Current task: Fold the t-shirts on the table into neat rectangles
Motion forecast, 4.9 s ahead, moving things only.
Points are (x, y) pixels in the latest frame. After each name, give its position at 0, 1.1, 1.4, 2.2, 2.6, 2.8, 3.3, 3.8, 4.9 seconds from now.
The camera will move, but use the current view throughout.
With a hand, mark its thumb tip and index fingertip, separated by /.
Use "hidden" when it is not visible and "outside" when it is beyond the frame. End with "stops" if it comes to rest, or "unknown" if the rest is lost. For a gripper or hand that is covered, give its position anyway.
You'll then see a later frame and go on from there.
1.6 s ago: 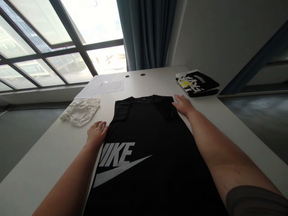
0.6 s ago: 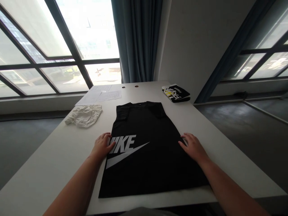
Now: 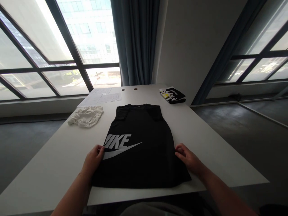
black Nike t-shirt: (140, 142) (140, 143) (143, 143) (147, 142) (147, 142) (146, 142) (146, 142) (144, 139) (143, 137)
left hand: (103, 148)/(102, 151) (103, 155)/(102, 157) (114, 151)/(112, 154) (140, 155)/(137, 162) (137, 164)/(137, 164) (141, 170)/(141, 165) (142, 162)/(149, 156) (139, 155)/(144, 152) (137, 161)/(139, 161)
right hand: (175, 153)/(175, 151) (171, 145)/(171, 144) (170, 145)/(171, 144) (170, 144)/(170, 144) (171, 147)/(168, 147) (169, 148)/(167, 147) (167, 128)/(168, 130) (122, 116)/(121, 114) (135, 107)/(133, 107)

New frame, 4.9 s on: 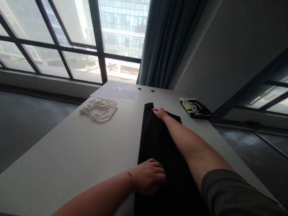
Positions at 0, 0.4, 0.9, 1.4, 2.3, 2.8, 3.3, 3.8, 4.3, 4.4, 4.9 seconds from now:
black Nike t-shirt: (163, 152) (163, 151) (163, 149) (161, 143) (174, 157) (174, 157) (174, 158) (180, 154) (181, 153) (177, 153) (165, 151)
left hand: (159, 186)/(162, 187) (165, 182)/(168, 174) (163, 181)/(161, 161) (165, 176)/(161, 158) (157, 188)/(163, 167) (149, 199)/(166, 182) (182, 190)/(186, 187) (212, 208)/(213, 206) (204, 200)/(206, 202) (190, 197)/(189, 201) outside/(169, 200)
right hand: (154, 112)/(151, 110) (157, 117)/(157, 114) (151, 113)/(151, 110) (146, 111)/(146, 107) (188, 137)/(185, 133) (185, 137)/(183, 130) (186, 128)/(182, 124) (183, 122)/(180, 119) (180, 114)/(176, 113) (175, 111)/(171, 110) (162, 115)/(161, 113)

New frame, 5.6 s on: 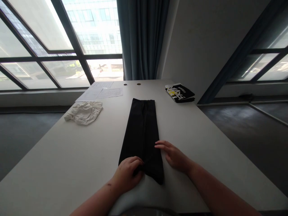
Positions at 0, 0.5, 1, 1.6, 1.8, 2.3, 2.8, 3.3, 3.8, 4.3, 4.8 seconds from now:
black Nike t-shirt: (142, 135) (143, 138) (146, 141) (148, 143) (149, 144) (149, 137) (148, 137) (149, 137) (149, 138) (149, 146) (150, 151)
left hand: (138, 173)/(144, 169) (141, 182)/(151, 174) (119, 187)/(132, 184) (129, 184)/(137, 184) (130, 178)/(134, 175) (131, 152)/(130, 145) (131, 163)/(131, 159) (143, 159)/(142, 148) (138, 150)/(138, 140) (134, 157)/(136, 146) (133, 138)/(135, 132)
right hand: (167, 155)/(153, 147) (161, 177)/(153, 173) (175, 183)/(161, 177) (173, 182)/(166, 176) (177, 179)/(171, 177) (166, 151)/(162, 142) (167, 166)/(168, 150) (155, 163)/(151, 148) (152, 160)/(152, 147) (153, 173)/(153, 156) (163, 145)/(160, 138)

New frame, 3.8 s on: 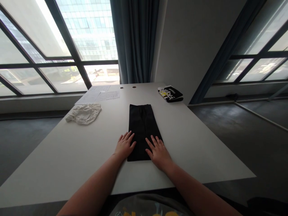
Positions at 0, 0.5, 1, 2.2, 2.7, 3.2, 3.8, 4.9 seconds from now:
black Nike t-shirt: (144, 130) (144, 137) (145, 141) (144, 131) (144, 139) stops
left hand: (135, 143)/(135, 134) (132, 149)/(133, 139) (130, 132)/(131, 128) (130, 109)/(129, 106) (125, 131)/(129, 130) (130, 126)/(133, 121) (132, 127)/(131, 121) (130, 122)/(131, 119)
right hand: (147, 150)/(146, 139) (148, 159)/(148, 146) (156, 138)/(154, 132) (152, 109)/(150, 106) (161, 128)/(156, 124) (159, 127)/(152, 122) (155, 124)/(153, 119) (155, 124)/(154, 124)

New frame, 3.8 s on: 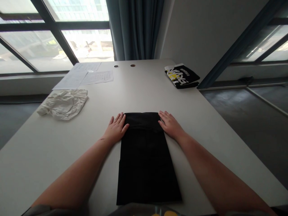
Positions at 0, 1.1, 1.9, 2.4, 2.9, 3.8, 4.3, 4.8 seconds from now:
black Nike t-shirt: (145, 152) (144, 152) (144, 152) (144, 152) (142, 153) (140, 163) (144, 173) (143, 155)
left hand: (127, 125)/(127, 115) (125, 117)/(126, 114) (136, 128)/(140, 119) (126, 121)/(129, 114) (120, 201)/(125, 183) (109, 184)/(121, 177) (117, 155)/(119, 154) (124, 142)/(127, 131)
right hand: (159, 121)/(157, 113) (159, 122)/(158, 121) (152, 129)/(148, 119) (158, 126)/(153, 117) (163, 196)/(156, 184) (172, 199)/(164, 194) (172, 153)/(170, 158) (162, 138)/(160, 137)

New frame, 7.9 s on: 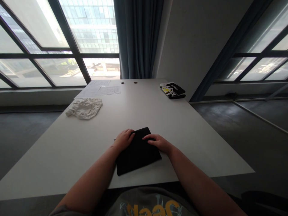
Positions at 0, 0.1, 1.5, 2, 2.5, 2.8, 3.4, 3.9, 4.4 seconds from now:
black Nike t-shirt: (138, 151) (138, 151) (174, 108) (153, 73) (166, 83) (172, 87) stops
left hand: (134, 134)/(135, 133) (133, 133)/(135, 133) (135, 136)/(136, 134) (152, 132)/(151, 124) (149, 128)/(148, 120) (149, 128)/(148, 120) (137, 122)/(135, 116) (129, 117)/(126, 113) (129, 117)/(126, 112)
right hand: (148, 142)/(143, 140) (147, 141)/(143, 138) (173, 100)/(164, 101) (161, 65)/(159, 63) unknown

